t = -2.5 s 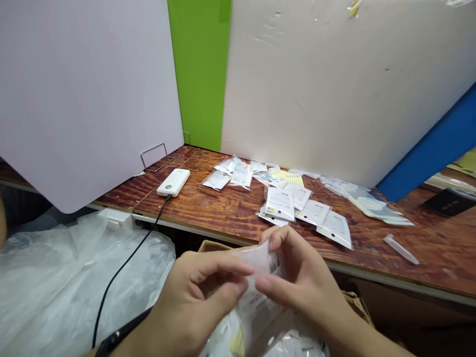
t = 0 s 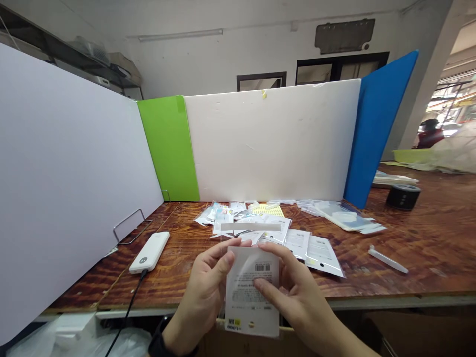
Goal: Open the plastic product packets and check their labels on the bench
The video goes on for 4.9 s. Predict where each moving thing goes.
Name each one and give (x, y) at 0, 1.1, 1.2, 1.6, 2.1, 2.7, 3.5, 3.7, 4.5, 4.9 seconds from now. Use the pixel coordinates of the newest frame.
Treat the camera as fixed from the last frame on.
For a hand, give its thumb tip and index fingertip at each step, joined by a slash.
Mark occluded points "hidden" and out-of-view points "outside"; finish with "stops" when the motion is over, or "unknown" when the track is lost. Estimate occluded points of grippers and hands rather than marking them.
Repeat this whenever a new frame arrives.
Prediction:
clear packet with white label card: (251, 288) (260, 299) (260, 301) (254, 302) (230, 291) (250, 322) (253, 322) (246, 314) (251, 301) (253, 310)
thin white adhesive backing strip: (251, 227) (258, 272) (260, 276) (287, 263) hidden hidden hidden hidden hidden hidden
left hand: (235, 249)/(240, 240) (259, 293)/(266, 272) (259, 299)/(270, 274) (247, 283)/(251, 275) (217, 246)/(216, 249) (233, 270)/(237, 264) (223, 303)/(229, 315) (218, 299)/(228, 311) (234, 287)/(234, 285) (234, 280)/(228, 278)
right hand: (258, 276)/(255, 250) (270, 283)/(257, 276) (271, 286)/(258, 280) (317, 254)/(310, 264) (250, 298)/(247, 305) (264, 270)/(248, 268) (281, 303)/(265, 308) (290, 323)/(264, 305) (246, 288)/(261, 275) (253, 280)/(266, 275)

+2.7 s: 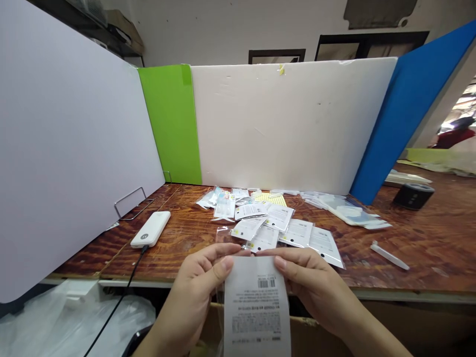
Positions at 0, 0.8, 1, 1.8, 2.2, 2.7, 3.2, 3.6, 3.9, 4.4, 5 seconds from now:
clear packet with white label card: (255, 307) (261, 301) (254, 291) (256, 279) (260, 287) (262, 289) (249, 282) (273, 221) (275, 226) stops
clear packet with white label card: (225, 206) (225, 206) (225, 206) (225, 206) (225, 206) (225, 206) (225, 206) (225, 206) (224, 190) (276, 270) (264, 263)
left hand: (237, 253)/(241, 248) (226, 286)/(232, 299) (222, 283)/(231, 295) (238, 270)/(237, 269) (238, 264)/(232, 262) (235, 260)/(226, 256) (227, 239)/(224, 236) (228, 214)/(225, 207) (224, 192)/(225, 191) (260, 208)/(265, 219) (257, 232)/(267, 235)
right hand: (271, 256)/(253, 253) (291, 292)/(275, 297) (302, 315)/(273, 294) (250, 272)/(265, 260) (258, 265)/(270, 261) (267, 262)/(264, 253) (261, 254)/(256, 250) (261, 234)/(267, 220) (260, 246)/(261, 229) (270, 258)/(268, 227) (292, 253)/(288, 237)

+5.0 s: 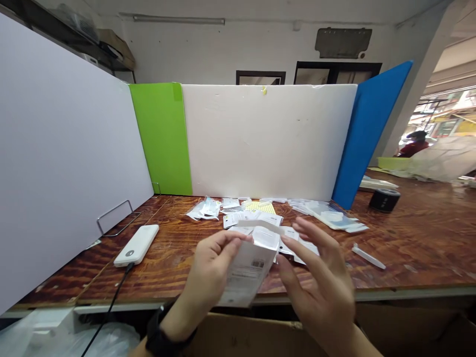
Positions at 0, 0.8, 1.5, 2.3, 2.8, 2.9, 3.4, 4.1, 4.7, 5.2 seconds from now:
clear packet with white label card: (247, 268) (264, 276) (260, 275) (230, 279) (229, 265) (226, 263) (242, 297) (235, 295) (252, 300) (251, 308)
thin white adhesive backing strip: (260, 226) (272, 261) (266, 261) (347, 251) hidden hidden hidden hidden hidden hidden
left hand: (245, 241)/(254, 243) (257, 276)/(278, 264) (257, 273)/(280, 259) (221, 233)/(217, 233) (219, 226)/(212, 228) (216, 225)/(209, 227) (238, 245)/(239, 249) (225, 250)/(223, 251) (235, 271)/(238, 261) (226, 282)/(233, 290)
right hand: (278, 259)/(272, 244) (281, 254)/(274, 263) (275, 257)/(267, 267) (344, 259)/(341, 269) (231, 327)/(229, 335) (239, 316)/(233, 333) (264, 256)/(253, 255) (265, 269)/(254, 243) (267, 272)/(260, 263) (284, 285)/(268, 289)

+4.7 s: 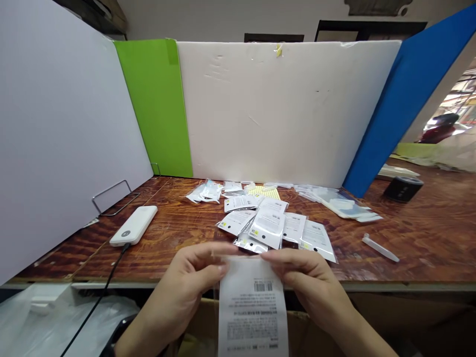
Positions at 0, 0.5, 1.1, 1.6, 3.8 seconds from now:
clear packet with white label card: (253, 307) (252, 322) (252, 308) (247, 305) (214, 235)
clear packet with white label card: (211, 191) (211, 191) (211, 191) (211, 191) (260, 253)
left hand: (234, 264)/(237, 253) (222, 279)/(230, 289) (237, 277)/(232, 271) (231, 269)/(225, 264) (217, 199)/(191, 182)
right hand: (271, 266)/(263, 256) (293, 287)/(273, 291) (270, 269)/(263, 263) (267, 272)/(272, 275) (284, 194)/(255, 189)

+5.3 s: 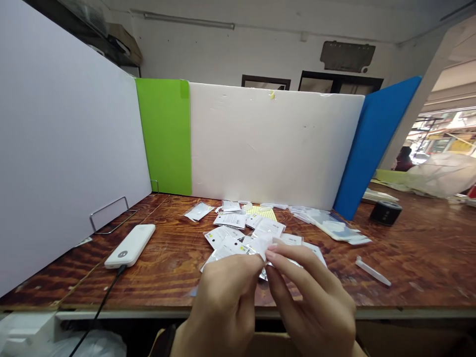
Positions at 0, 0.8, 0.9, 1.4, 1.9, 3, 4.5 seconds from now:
clear packet with white label card: (264, 270) (266, 270) (264, 266) (231, 275) (228, 275) (249, 301) (257, 314)
thin white adhesive backing strip: hidden (269, 262) (265, 261) (357, 244) hidden hidden hidden
left hand: (254, 270)/(274, 275) (258, 273)/(279, 269) (259, 267)/(274, 263) (227, 230)/(221, 231) (224, 234)/(216, 234) (236, 249)/(231, 248) (220, 279)/(228, 286)
right hand: (275, 266)/(265, 258) (279, 257)/(270, 264) (280, 251)/(274, 262) (360, 251)/(360, 255) outside (261, 256)/(247, 256) (292, 276)/(281, 280)

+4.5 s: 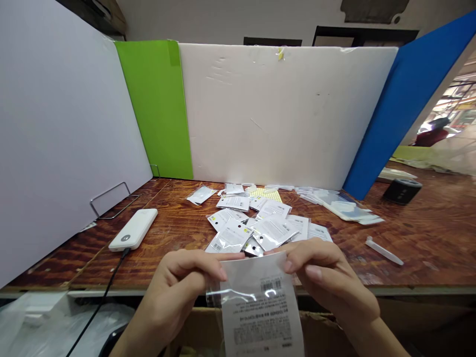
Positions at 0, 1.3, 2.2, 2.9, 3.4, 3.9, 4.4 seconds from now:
clear packet with white label card: (260, 307) (258, 300) (251, 218) (271, 227) stops
clear packet with white label card: (202, 194) (202, 194) (202, 194) (205, 188) (253, 253) (252, 278) (247, 280)
left hand: (218, 269)/(227, 278) (237, 262)/(230, 253) (203, 222)/(205, 216) (204, 183)/(206, 185) (235, 213)/(209, 180) (256, 230)/(252, 227) (247, 226)/(245, 220)
right hand: (303, 265)/(290, 270) (255, 253)/(267, 250) (260, 224)/(259, 213) (248, 240)/(246, 221) (258, 235)/(251, 231) (265, 263)/(261, 230) (259, 262)/(257, 238)

